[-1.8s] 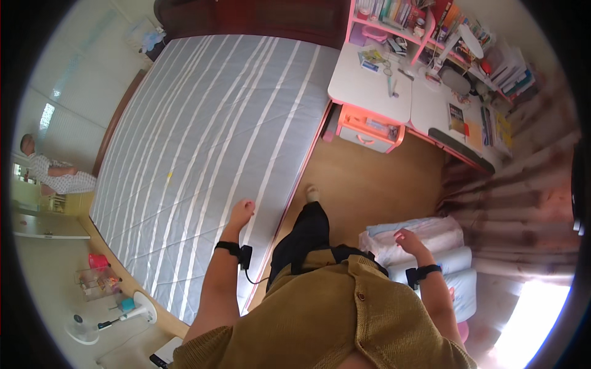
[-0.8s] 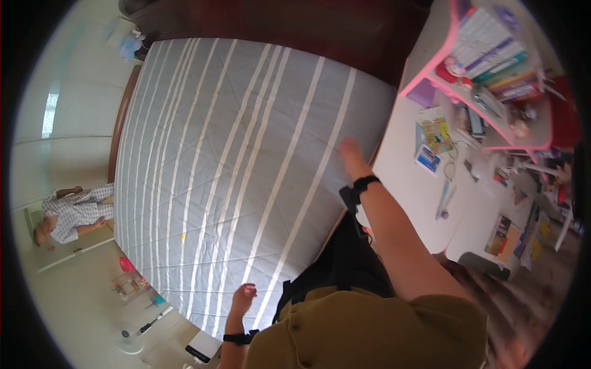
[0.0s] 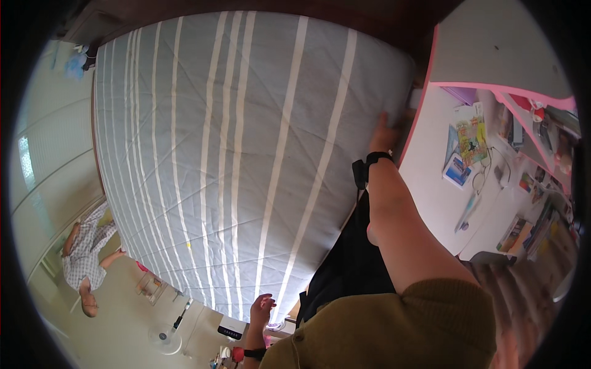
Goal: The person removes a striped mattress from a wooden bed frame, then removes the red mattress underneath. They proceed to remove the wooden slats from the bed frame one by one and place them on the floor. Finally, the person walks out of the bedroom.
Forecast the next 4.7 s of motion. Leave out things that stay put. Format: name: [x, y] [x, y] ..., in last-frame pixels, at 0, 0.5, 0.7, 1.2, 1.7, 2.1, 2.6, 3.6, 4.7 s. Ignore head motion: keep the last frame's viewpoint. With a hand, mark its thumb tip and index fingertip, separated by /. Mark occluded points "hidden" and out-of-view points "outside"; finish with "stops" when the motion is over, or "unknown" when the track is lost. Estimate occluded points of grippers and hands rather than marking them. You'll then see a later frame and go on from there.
grey mattress pad with white stripes: [203, 161] [202, 174] [202, 190] [207, 197] [209, 187] [216, 166] [208, 161] [215, 192] [212, 135]
left hand: [270, 300]/[271, 296] [283, 306]/[283, 302] [292, 309]/[292, 306] [294, 308]/[296, 305] [289, 303]/[291, 301] [287, 282]/[288, 279] [278, 283]/[280, 280] [319, 287]/[322, 285] [377, 74]/[370, 58]
right hand: [384, 113]/[405, 117] [388, 111]/[393, 125] [392, 114]/[386, 113] [395, 113]/[396, 117] [399, 99]/[399, 105] [409, 95]/[414, 104] [399, 119]/[406, 111] [380, 112]/[385, 110] [316, 211]/[317, 205]

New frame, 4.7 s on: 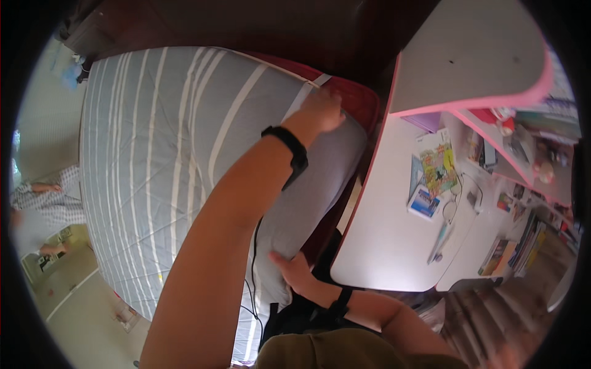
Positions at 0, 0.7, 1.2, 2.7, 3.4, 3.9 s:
grey mattress pad with white stripes: [175, 175] [201, 150] [198, 139] [227, 146] [153, 196] [137, 289]
left hand: [339, 116]/[333, 100] [340, 84]/[336, 87] [354, 96]/[347, 94] [404, 117]/[403, 115] [315, 156]/[282, 156] [163, 315]/[162, 310]
right hand: [272, 255]/[276, 248] [278, 249]/[287, 243] [282, 244]/[288, 238] [274, 247]/[276, 240] [268, 268]/[273, 263] [321, 300]/[325, 299]

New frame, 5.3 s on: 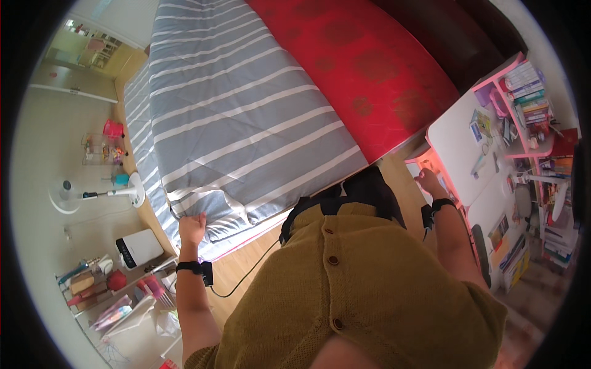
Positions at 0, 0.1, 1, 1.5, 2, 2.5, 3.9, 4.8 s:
grey mattress pad with white stripes: [231, 115] [225, 122] [212, 135] stops
left hand: [204, 213]/[200, 224] [199, 222]/[197, 233] [282, 245]/[280, 248] [312, 218]/[307, 221] [251, 180]/[224, 179] [241, 179]/[212, 177] [323, 238]/[324, 244] [329, 241]/[329, 241]
right hand: [414, 179]/[421, 177] [411, 172]/[418, 171] [412, 150]/[415, 146] [422, 126]/[426, 122] [412, 106]/[416, 102] [420, 110]/[424, 106] [421, 118]/[424, 115] [422, 126]/[425, 124]

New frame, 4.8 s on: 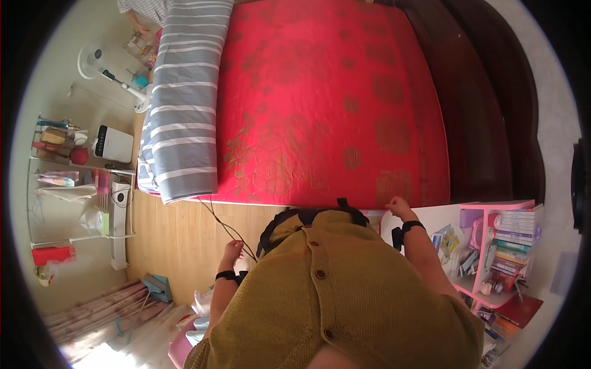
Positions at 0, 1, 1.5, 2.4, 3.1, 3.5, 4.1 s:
left hand: [242, 242]/[243, 242] [260, 268]/[262, 268] [261, 257]/[262, 258] [264, 256]/[265, 257] [265, 252]/[267, 254] stops
right hand: [386, 206]/[390, 206] [371, 188]/[377, 187] [389, 192]/[393, 191] [388, 189]/[392, 189] [389, 188]/[395, 188] [390, 193]/[395, 192] [390, 192]/[395, 192]

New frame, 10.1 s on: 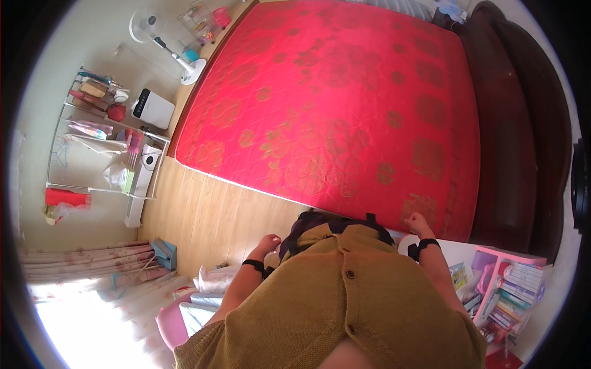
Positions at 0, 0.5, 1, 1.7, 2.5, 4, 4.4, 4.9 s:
red mattress with gold floral pattern: [331, 97] [331, 97] [331, 97] [331, 97] [343, 148] [285, 128] [281, 134] [286, 133]
left hand: [279, 240]/[280, 242] [279, 240]/[280, 242] [281, 242]/[282, 244] [276, 253]/[276, 255] [254, 248]/[254, 246] [245, 178]/[251, 186] [238, 177]/[248, 181] [233, 176]/[242, 177]
right hand: [405, 221]/[410, 222] [405, 221]/[409, 222] [406, 222]/[410, 223] [401, 229]/[406, 230] [379, 220]/[375, 225] [377, 220]/[394, 210] [387, 223]/[394, 224] [367, 220]/[382, 211]

